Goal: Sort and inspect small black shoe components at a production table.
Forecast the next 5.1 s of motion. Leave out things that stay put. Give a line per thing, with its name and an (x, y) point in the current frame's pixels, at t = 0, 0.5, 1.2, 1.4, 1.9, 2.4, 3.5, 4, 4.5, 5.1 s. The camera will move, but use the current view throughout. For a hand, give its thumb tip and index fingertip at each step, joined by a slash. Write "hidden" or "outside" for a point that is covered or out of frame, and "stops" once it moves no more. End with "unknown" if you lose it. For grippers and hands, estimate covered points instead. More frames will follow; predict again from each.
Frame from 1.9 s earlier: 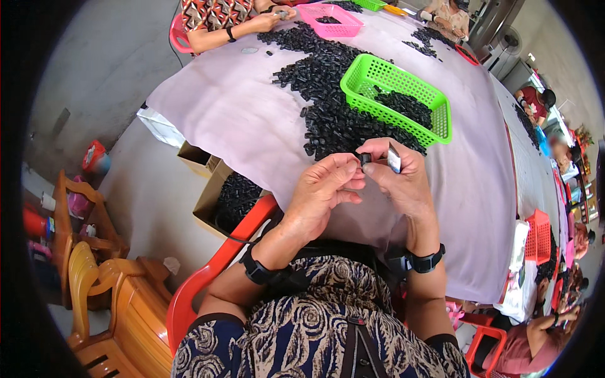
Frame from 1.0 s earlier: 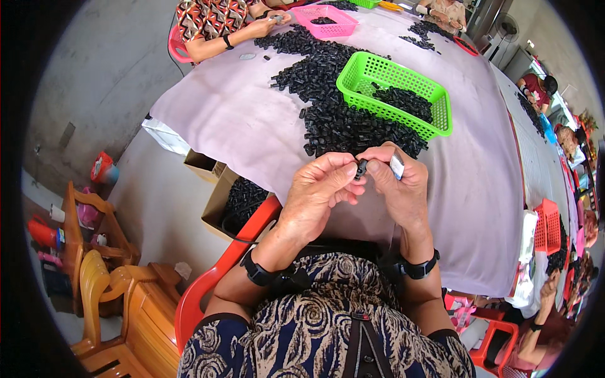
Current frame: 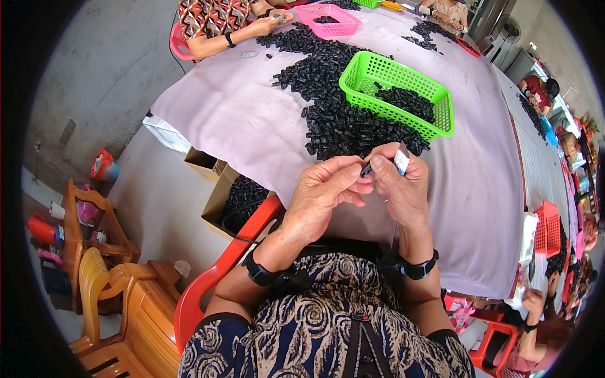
small metal trimming blade: (402, 160) (399, 165) (406, 165) (409, 165) (409, 167) (407, 168) (442, 101) (398, 158) (391, 163) (385, 161)
left hand: (354, 167)/(364, 163) (357, 172)/(363, 161) (357, 173)/(364, 162) (357, 172)/(367, 163) (361, 176)/(372, 165) (352, 166)/(365, 160) (345, 160)/(354, 159) (344, 161)/(349, 159) (352, 168)/(357, 167) (344, 160)/(351, 155)
right hand: (377, 158)/(372, 162) (372, 162)/(371, 160) (379, 159)/(375, 162) (380, 160)/(377, 164) (380, 163)/(380, 170) (380, 163)/(373, 155) (422, 107)/(423, 107) (396, 164)/(400, 161) (388, 168)/(389, 159) (364, 168)/(362, 152)

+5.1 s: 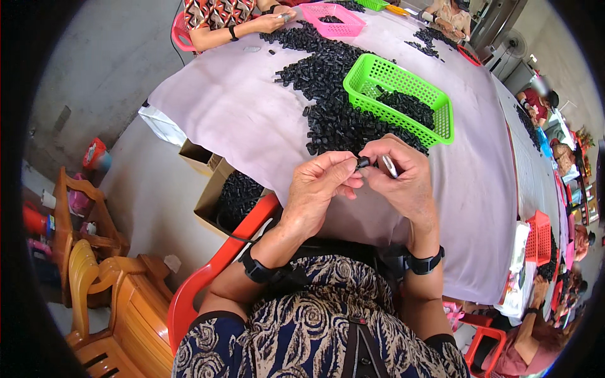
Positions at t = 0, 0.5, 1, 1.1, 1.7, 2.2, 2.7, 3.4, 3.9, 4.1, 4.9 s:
small metal trimming blade: (389, 165) (392, 174) (401, 173) (402, 172) (403, 167) (404, 172) (398, 175) (401, 171) (440, 100) (417, 141) (399, 166)
small black shoe component: (363, 163) (367, 164) (367, 171) (368, 171) (372, 172) (369, 167) (371, 167) (366, 175) hidden hidden hidden
left hand: (349, 162)/(355, 157) (353, 167)/(359, 161) (355, 168)/(363, 166) (357, 167)/(364, 167) (365, 176)/(373, 170) (356, 167)/(370, 174) (359, 170)/(370, 180) (358, 168)/(369, 185) (353, 165)/(361, 171) (346, 160)/(353, 165) (351, 164)/(357, 168)
right hand: (368, 170)/(367, 154) (361, 176)/(366, 155) (374, 167)/(372, 163) (377, 165)/(373, 165) (376, 162)/(377, 168) (373, 167)/(375, 158) (368, 173)/(373, 168) (373, 167)/(372, 169) (427, 97)/(434, 96) (406, 140)/(411, 141) (389, 173)/(397, 164)

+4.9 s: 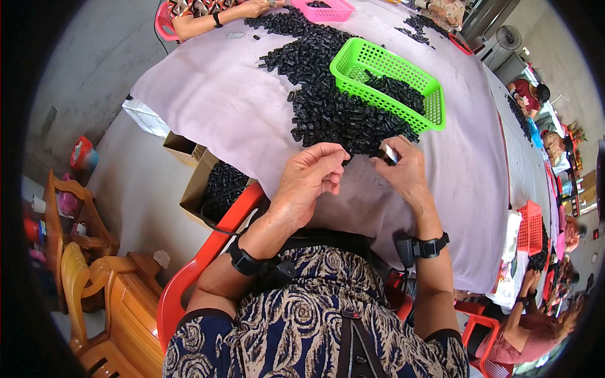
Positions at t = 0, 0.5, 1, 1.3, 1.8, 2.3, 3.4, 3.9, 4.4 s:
small metal trimming blade: (389, 153) (388, 165) (394, 166) (395, 166) (401, 164) (399, 155) (395, 160) (387, 167) (394, 162)
left hand: (339, 152)/(345, 156) (345, 160)/(355, 150) (346, 161)/(358, 156) (347, 160)/(358, 158) (347, 157)/(357, 159) (353, 167)/(362, 156) (352, 167)/(359, 155) (344, 158)/(356, 154) (345, 157)/(358, 158)
right hand: (379, 160)/(387, 151) (350, 169)/(361, 146) (354, 171)/(362, 147) (363, 161)/(363, 151) (369, 158)/(365, 152) (371, 153)/(372, 156) (368, 152)/(367, 154) (354, 165)/(364, 150) (366, 154)/(364, 152)

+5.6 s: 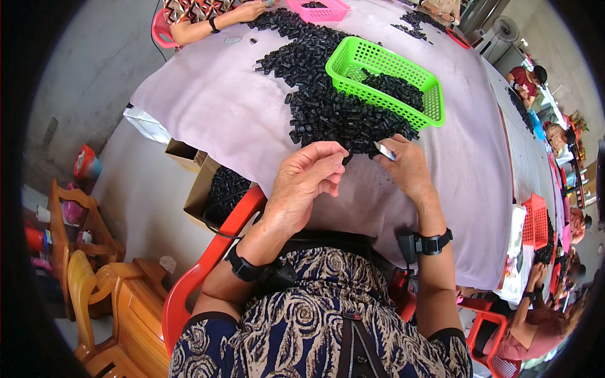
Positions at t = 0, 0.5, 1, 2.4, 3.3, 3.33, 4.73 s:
small metal trimming blade: (385, 150) (373, 157) (370, 159) (383, 160) (394, 158) (394, 158) (387, 157)
left hand: (337, 154)/(344, 152) (338, 157)/(344, 154) (337, 156)/(343, 154) (338, 158)/(348, 148) (340, 157)/(353, 152) (340, 157)/(352, 152) (347, 163)/(355, 159)
right hand: (382, 157)/(387, 154) (377, 162)/(381, 157) (377, 165)/(377, 158) (346, 170)/(349, 143) (366, 153)/(358, 150) (366, 154)/(358, 151) (361, 153)/(361, 155)

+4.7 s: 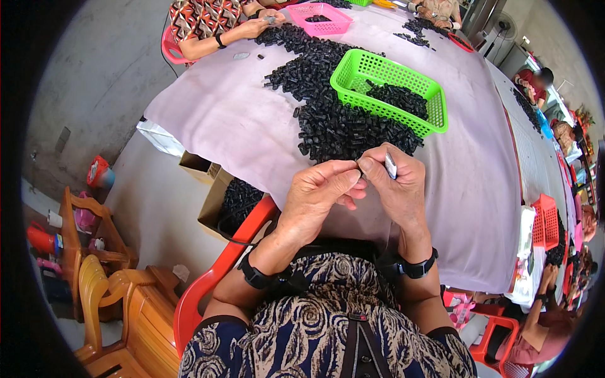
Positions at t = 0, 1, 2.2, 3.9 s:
small metal trimming blade: (389, 164) (388, 171) (429, 139) (374, 170)
small black shoe component: (360, 171) (356, 169) (400, 133) hidden
left hand: (351, 171)/(360, 167) (343, 166)/(355, 167) (333, 158)/(344, 166) (337, 164)/(345, 155)
right hand: (364, 161)/(365, 163) (358, 169)/(359, 158) (405, 138)/(404, 132) (346, 174)/(351, 152)

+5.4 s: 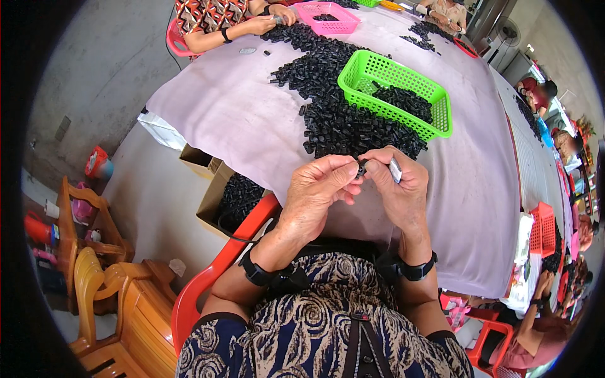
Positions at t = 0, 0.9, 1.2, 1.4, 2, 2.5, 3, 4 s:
small metal trimming blade: (394, 170) (393, 168) (394, 166) (390, 172) (395, 172) (398, 166) (408, 163) (357, 156)
small black shoe component: (361, 168) (362, 167) (364, 165) (360, 160) (362, 168) (362, 167) (377, 155) hidden
left hand: (350, 165)/(357, 163) (354, 167)/(364, 164) (360, 172)/(369, 167) (350, 164)/(364, 164) (351, 166)/(363, 169) (350, 164)/(361, 172) (348, 160)/(357, 166) (317, 141)/(326, 145)
right hand: (367, 164)/(365, 158) (364, 164)/(367, 158) (368, 159)/(369, 160) (362, 168)/(366, 152) (364, 169)/(368, 156) (373, 158)/(366, 160) (378, 160)/(380, 156) (359, 161)/(361, 156)

